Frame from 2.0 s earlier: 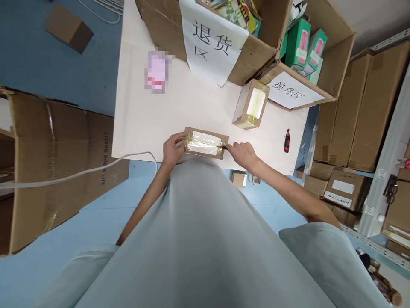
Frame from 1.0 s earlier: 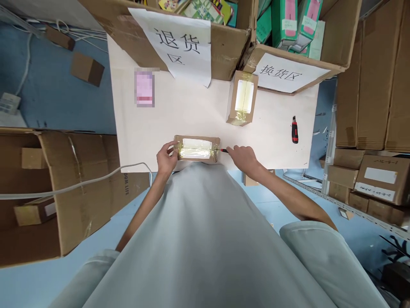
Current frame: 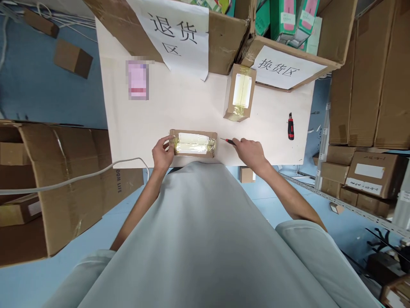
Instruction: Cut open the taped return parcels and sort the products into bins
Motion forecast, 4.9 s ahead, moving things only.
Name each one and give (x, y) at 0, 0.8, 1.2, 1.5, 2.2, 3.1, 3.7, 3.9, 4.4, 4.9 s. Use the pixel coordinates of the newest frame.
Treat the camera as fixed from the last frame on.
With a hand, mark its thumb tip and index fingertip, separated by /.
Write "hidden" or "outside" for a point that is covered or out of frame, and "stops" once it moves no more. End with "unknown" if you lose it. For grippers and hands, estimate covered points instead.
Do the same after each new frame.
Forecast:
small cardboard parcel: (193, 144) (192, 145) (192, 145) (192, 143) (192, 145) (191, 144) (196, 143) (198, 142) (197, 131) (193, 137)
red and black utility knife: (234, 143) (220, 160) (202, 166) (186, 164) (195, 161) (215, 160) stops
left hand: (174, 143)/(173, 138) (205, 147)/(208, 137) (209, 144)/(214, 137) (209, 143)/(214, 137) (202, 142)/(206, 133) (173, 145)/(173, 139) (176, 143)/(176, 135) (194, 152)/(197, 144) (192, 144)/(197, 145) (189, 155)/(195, 154)
right hand: (235, 146)/(234, 143) (221, 161)/(222, 147) (216, 164)/(218, 149) (215, 161)/(217, 145) (227, 161)/(234, 147) (207, 144)/(204, 135) (212, 127)/(214, 130) (213, 128)/(215, 130) (212, 113)/(214, 116) (212, 117)/(214, 115)

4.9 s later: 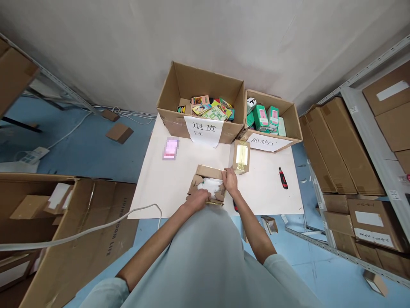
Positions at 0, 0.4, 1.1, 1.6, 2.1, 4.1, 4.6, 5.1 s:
clear plastic packing wrap: (210, 185) (210, 185) (210, 185) (210, 185) (210, 185) (209, 186) (215, 161) (210, 161)
left hand: (204, 203)/(208, 202) (205, 201)/(207, 199) (190, 189)/(193, 188) (195, 190)/(198, 189) (195, 190)/(192, 177) (205, 186)/(209, 188) (209, 156)/(217, 154) (204, 163)/(210, 157)
right hand: (223, 171)/(224, 170) (217, 193)/(217, 194) (228, 197)/(227, 195) (222, 205)/(224, 192) (220, 204)/(226, 185) (214, 189)/(212, 187) (221, 160)/(218, 159) (213, 162)/(213, 154)

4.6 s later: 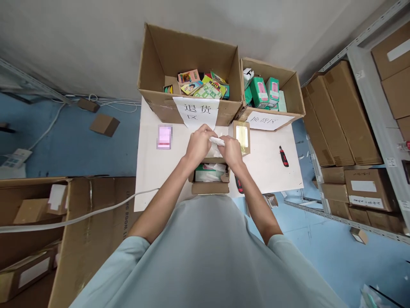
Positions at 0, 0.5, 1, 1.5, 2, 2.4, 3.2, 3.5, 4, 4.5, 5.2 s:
green and pink product box: (206, 169) (206, 169) (206, 169) (211, 172) (214, 174) (214, 172) (225, 174) (228, 166) (229, 149) (236, 148) (231, 167)
left hand: (207, 141)/(216, 138) (202, 149)/(208, 142) (206, 163)/(209, 161) (203, 172)/(207, 170) (213, 177)/(216, 171) (216, 174)/(219, 167) (214, 179)/(220, 169) (223, 165)/(221, 152) (230, 145)/(220, 137) (219, 136)/(218, 129) (234, 162)/(224, 133)
right hand: (220, 144)/(217, 144) (212, 147)/(211, 139) (215, 162)/(212, 157) (223, 181)/(216, 173) (224, 182)/(222, 174) (224, 181)/(222, 173) (237, 164)/(227, 163) (236, 165)/(228, 158) (218, 164)/(235, 148) (235, 160)/(225, 157) (222, 181)/(227, 166)

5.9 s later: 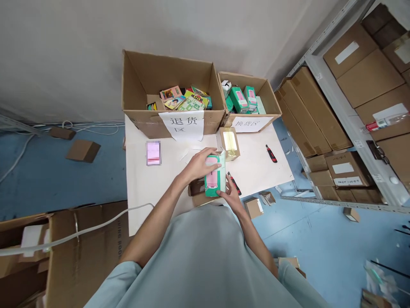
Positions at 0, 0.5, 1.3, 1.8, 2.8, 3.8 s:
green and pink product box: (215, 175) (220, 174) (260, 163) (269, 160) (260, 166) (283, 174)
pale green bottle: hidden hidden hidden (278, 157) (277, 158) (266, 156)
left hand: (220, 165)/(218, 156) (210, 159)/(208, 163) (247, 160)/(240, 160) (253, 161)/(245, 162) (255, 166)/(250, 169) (268, 167)/(258, 157)
right hand: (217, 191)/(223, 173) (239, 181)/(241, 171) (267, 167)/(262, 163) (282, 158)/(278, 155) (291, 144)/(284, 146) (273, 143)/(266, 142)

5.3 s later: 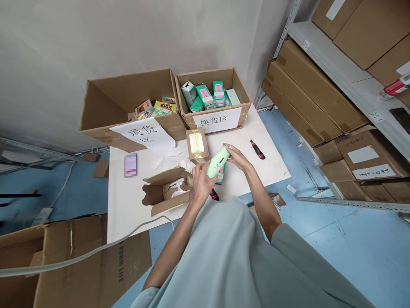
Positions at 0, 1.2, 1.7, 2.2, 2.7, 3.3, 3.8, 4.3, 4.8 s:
green and pink product box: (221, 175) (219, 162) (222, 165) (226, 171) (225, 172) (222, 174) (226, 175) (219, 178) (221, 178)
pale green bottle: (218, 162) (236, 164) (245, 145) (247, 147) (252, 154) (246, 152) (238, 159) (233, 160) (231, 163)
left hand: (215, 175)/(212, 161) (226, 173)/(221, 166) (221, 178)/(217, 172) (221, 184)/(218, 174) (217, 183)/(217, 173) (216, 185)/(214, 173) (222, 188)/(218, 175) (216, 185)/(215, 175) (217, 180)/(217, 175)
right hand: (225, 147)/(222, 144) (241, 150)/(242, 151) (253, 136)/(258, 132) (252, 138)/(258, 134) (255, 146)/(261, 139) (258, 144)/(264, 138) (244, 152)/(248, 144) (239, 154)/(243, 147) (229, 162)/(231, 158)

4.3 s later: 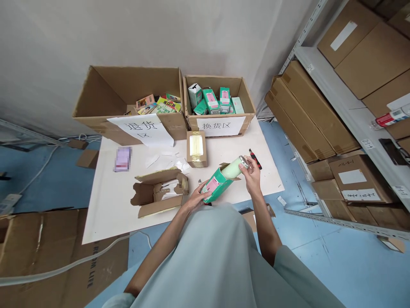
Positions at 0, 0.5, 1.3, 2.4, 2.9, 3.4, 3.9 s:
green and pink product box: (215, 185) (217, 185) (220, 167) (235, 96) stops
left hand: (212, 192)/(212, 181) (214, 187)/(214, 182) (209, 165)/(210, 163) (207, 135)/(209, 133) (132, 164)/(132, 165) (160, 180)/(154, 159) (171, 171)/(168, 154)
right hand: (240, 164)/(243, 157) (228, 170)/(231, 166) (241, 144)/(232, 143) (218, 129)/(218, 130) (179, 159)/(180, 159) (180, 177)/(174, 160) (177, 171)/(174, 157)

